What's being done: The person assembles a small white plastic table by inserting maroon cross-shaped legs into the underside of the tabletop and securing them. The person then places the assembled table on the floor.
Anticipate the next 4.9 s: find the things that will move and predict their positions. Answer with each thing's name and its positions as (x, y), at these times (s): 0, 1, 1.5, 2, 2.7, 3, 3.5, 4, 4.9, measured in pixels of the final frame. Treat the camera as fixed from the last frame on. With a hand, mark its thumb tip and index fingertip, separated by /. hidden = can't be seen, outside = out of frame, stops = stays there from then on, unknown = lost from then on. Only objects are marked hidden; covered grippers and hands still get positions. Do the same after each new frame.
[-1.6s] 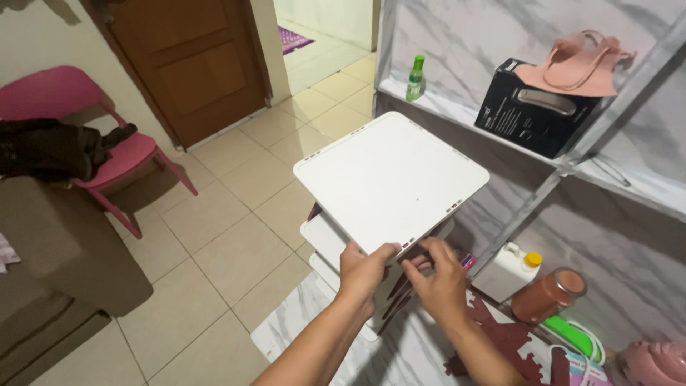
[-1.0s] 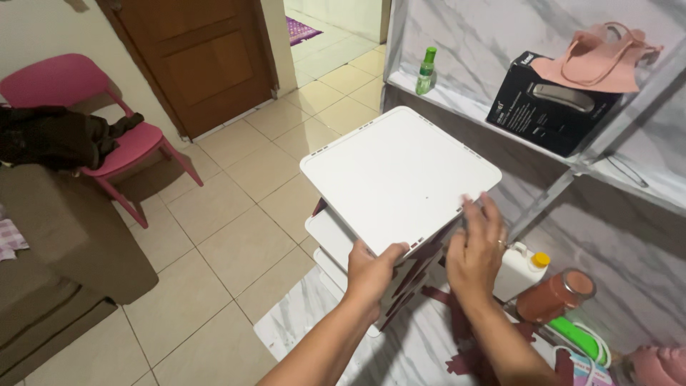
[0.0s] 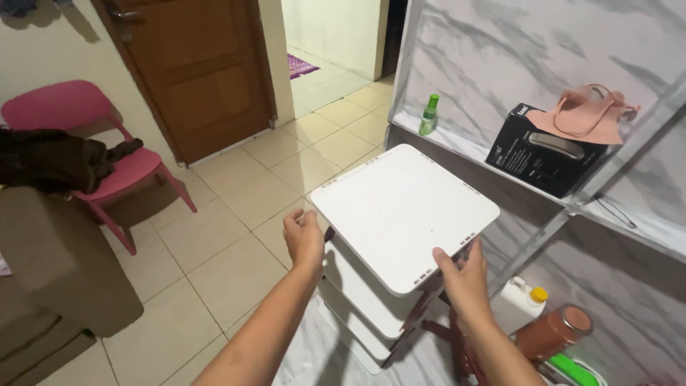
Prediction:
white tiered plastic table with maroon cross legs: (399, 238) (398, 240) (394, 236) (400, 243) (390, 242) (382, 243) (377, 243) (371, 248) (376, 245)
left hand: (311, 212)/(301, 213) (330, 223)/(338, 229) (338, 242)/(342, 249) (362, 253)/(365, 262) (355, 273)/(370, 268) (357, 274)/(371, 271) (355, 283)/(372, 275) (349, 284)/(366, 282) (354, 282)/(371, 279)
right hand: (436, 249)/(476, 230) (463, 230)/(471, 210) (455, 206)/(463, 192) (448, 210)/(456, 192) (373, 305)/(357, 265) (376, 303)/(364, 264) (378, 297)/(357, 259) (374, 299)/(353, 259) (376, 304)/(357, 258)

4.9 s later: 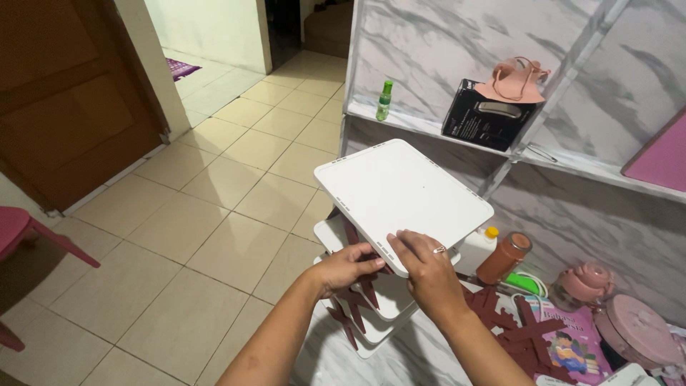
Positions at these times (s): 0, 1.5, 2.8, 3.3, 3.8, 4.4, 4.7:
left hand: (383, 261)/(389, 255) (384, 261)/(391, 251) (383, 258)/(391, 251) (343, 218)/(343, 222) (343, 205)/(347, 213) (342, 205)/(344, 216) (342, 207)/(342, 217)
right hand: (416, 271)/(391, 236) (416, 268)/(389, 240) (419, 267)/(392, 239) (421, 269)/(391, 240) (420, 272)/(390, 242) (417, 281)/(389, 245) (391, 259)/(386, 251)

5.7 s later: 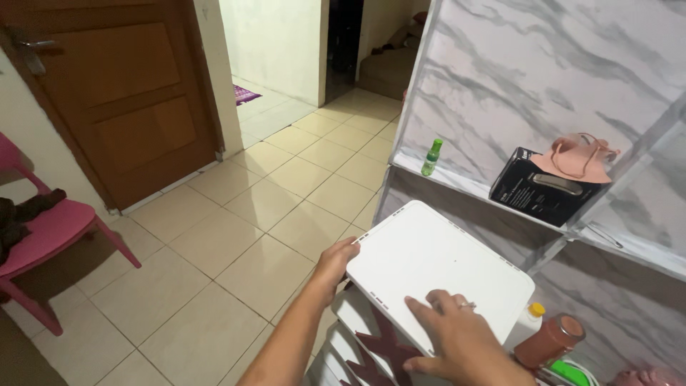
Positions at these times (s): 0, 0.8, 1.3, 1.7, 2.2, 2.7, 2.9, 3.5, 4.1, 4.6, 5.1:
white tiered plastic table with maroon cross legs: (431, 287) (430, 288) (420, 282) (415, 279) (430, 280) stops
left hand: (355, 247)/(352, 239) (351, 250)/(360, 252) (343, 256)/(347, 259) (342, 270)/(346, 280) (368, 300)/(373, 301) (371, 296)/(373, 286) (381, 303)/(383, 288) (388, 309)/(383, 286) (389, 308)/(384, 296) (388, 307)/(384, 296) (378, 304)/(364, 302)
right hand: (410, 369)/(408, 298) (425, 360)/(408, 310) (438, 350)/(403, 307) (455, 328)/(413, 291) (474, 324)/(438, 280) (400, 344)/(390, 294) (402, 343)/(393, 300) (407, 341)/(401, 308) (406, 338)/(401, 303) (403, 337)/(397, 300) (418, 322)/(396, 294)

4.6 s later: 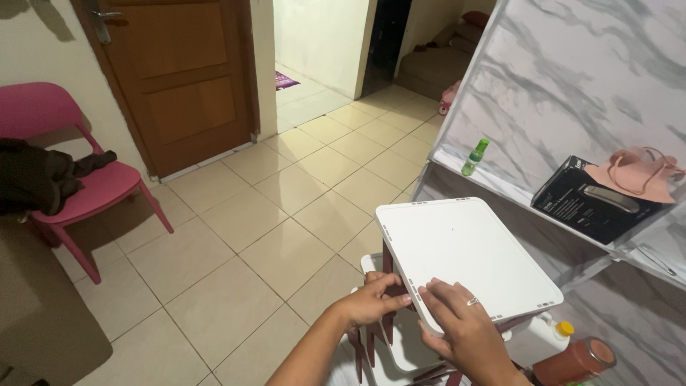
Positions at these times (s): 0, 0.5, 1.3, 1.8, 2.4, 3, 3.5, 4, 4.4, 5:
white tiered plastic table with maroon cross legs: (457, 274) (455, 274) (453, 269) (454, 272) (455, 272) (454, 272) (445, 279) stops
left hand: (411, 298)/(407, 287) (400, 294)/(386, 291) (389, 281)/(402, 277) (385, 282)/(397, 279) (382, 285)/(398, 287) (375, 226)/(377, 227) (374, 227)/(372, 231) (376, 229)/(368, 230) (383, 234)/(359, 220) (398, 259)/(378, 223)
right hand: (424, 328)/(423, 291) (441, 316)/(423, 284) (432, 310)/(412, 276) (424, 309)/(410, 278) (425, 311)/(408, 280) (426, 312)/(408, 282) (453, 322)/(436, 282) (519, 295)/(521, 275) (517, 296)/(518, 277) (514, 299)/(513, 293)

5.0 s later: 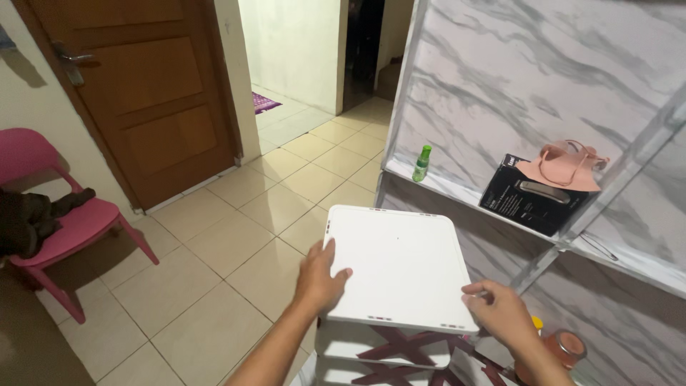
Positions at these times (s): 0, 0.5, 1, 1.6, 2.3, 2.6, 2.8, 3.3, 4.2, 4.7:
white tiered plastic table with maroon cross legs: (394, 285) (388, 284) (386, 281) (382, 277) (386, 273) (385, 269) (386, 272) (401, 277) (411, 274) (408, 273)
left hand: (349, 269)/(330, 236) (364, 307)/(331, 268) (381, 312)/(345, 286) (348, 281)/(346, 254) (354, 276)/(317, 258) (349, 263)/(314, 243) (346, 263)/(313, 243) (363, 266)/(335, 234) (354, 247)/(350, 230) (360, 240)/(346, 228)
right hand: (466, 298)/(466, 293) (450, 275)/(452, 260) (436, 250)/(440, 238) (447, 266)/(461, 262) (464, 258)/(465, 256) (462, 257)/(464, 257) (461, 260)/(463, 264) (473, 287)/(479, 292) (473, 296)/(482, 282) (468, 284)/(475, 295)

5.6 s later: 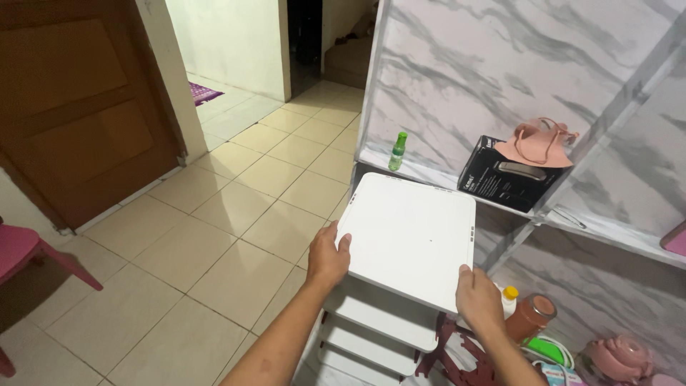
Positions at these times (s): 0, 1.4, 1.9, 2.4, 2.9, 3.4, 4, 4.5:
left hand: (347, 236)/(335, 222) (348, 237)/(339, 222) (337, 232)/(328, 240) (338, 231)/(328, 238) (340, 227)/(332, 236) (343, 228)/(331, 232) (367, 235)/(355, 216) (351, 227)/(351, 220)
right hand: (465, 266)/(465, 279) (448, 233)/(464, 216) (447, 235)/(449, 238) (449, 236)/(452, 239) (451, 233)/(450, 239) (450, 232)/(457, 233) (400, 275)/(395, 260) (399, 259)/(413, 231)

